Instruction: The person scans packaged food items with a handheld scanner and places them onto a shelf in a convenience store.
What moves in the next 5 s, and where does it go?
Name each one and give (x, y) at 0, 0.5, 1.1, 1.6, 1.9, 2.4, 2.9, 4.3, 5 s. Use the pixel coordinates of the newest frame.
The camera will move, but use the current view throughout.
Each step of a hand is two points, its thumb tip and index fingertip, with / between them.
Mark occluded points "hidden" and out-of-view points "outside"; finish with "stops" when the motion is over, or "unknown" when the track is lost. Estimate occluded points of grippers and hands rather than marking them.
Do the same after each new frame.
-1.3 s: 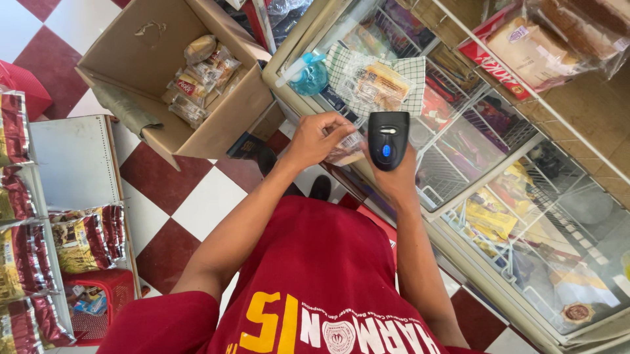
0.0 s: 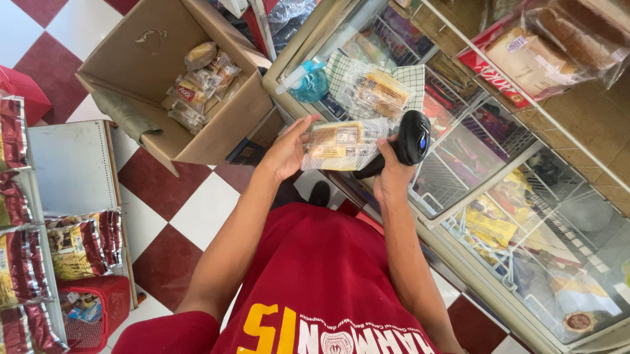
black handheld barcode scanner: (411, 139) (396, 141) (381, 158) (372, 164) (437, 151) outside hidden hidden (435, 151)
clear-wrapped Aoka bread packet: (342, 145) (328, 126) (325, 113) (325, 110) (370, 126) outside hidden hidden hidden
left hand: (310, 123)/(316, 117) (316, 133)/(328, 120) (330, 119)/(330, 104) (335, 121)/(333, 102) (364, 128)/(363, 100) (430, 13)/(500, 13) unknown
right hand: (377, 144)/(393, 136) (366, 147)/(377, 142) (358, 162)/(362, 158) (344, 171)/(349, 162) (392, 158)/(403, 141) (585, 76)/outside unknown

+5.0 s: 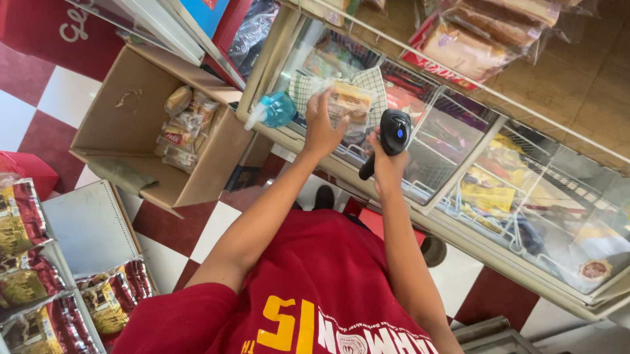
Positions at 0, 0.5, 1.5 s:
black handheld barcode scanner: (394, 133) (390, 128) (329, 155)
clear-wrapped Aoka bread packet: (348, 102) (355, 113) (275, 146)
left hand: (347, 120)/(332, 88) (334, 110)/(317, 95) (264, 163)/(264, 159)
right hand: (371, 139)/(376, 131) (369, 134)/(373, 127) (298, 162)/(315, 150)

